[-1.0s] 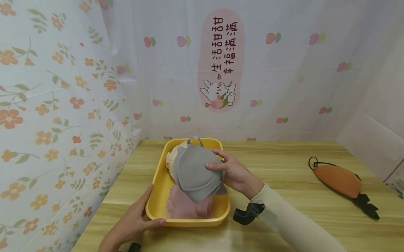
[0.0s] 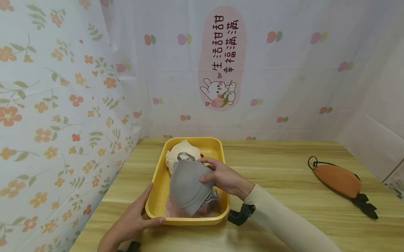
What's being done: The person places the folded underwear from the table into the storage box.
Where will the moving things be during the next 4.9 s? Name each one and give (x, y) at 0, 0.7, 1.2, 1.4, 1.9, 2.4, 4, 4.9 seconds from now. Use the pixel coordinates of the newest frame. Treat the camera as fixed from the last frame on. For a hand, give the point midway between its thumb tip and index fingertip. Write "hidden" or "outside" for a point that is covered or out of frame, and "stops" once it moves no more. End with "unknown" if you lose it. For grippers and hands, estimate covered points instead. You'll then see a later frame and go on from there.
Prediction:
folded gray bra: (191, 186) (189, 194) stops
right hand: (198, 172) (193, 186) (195, 194) (194, 195) (200, 181) (228, 157) unknown

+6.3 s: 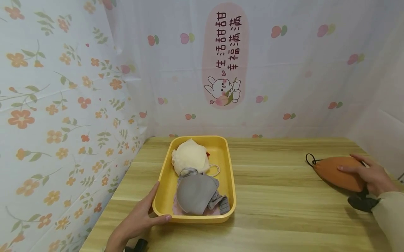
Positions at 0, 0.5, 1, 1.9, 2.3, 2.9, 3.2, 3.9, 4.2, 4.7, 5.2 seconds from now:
orange bra with black straps: (341, 173) (333, 166) (318, 159) (287, 145) (274, 146) (260, 148) (252, 149) (227, 161) (218, 164) (203, 178) (196, 183)
right hand: (351, 158) (340, 151) unknown

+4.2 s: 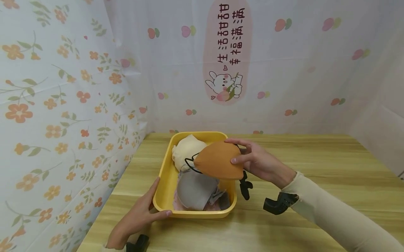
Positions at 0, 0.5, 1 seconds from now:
orange bra with black straps: (220, 160) (204, 175) (197, 179)
right hand: (229, 152) (214, 167) (208, 170)

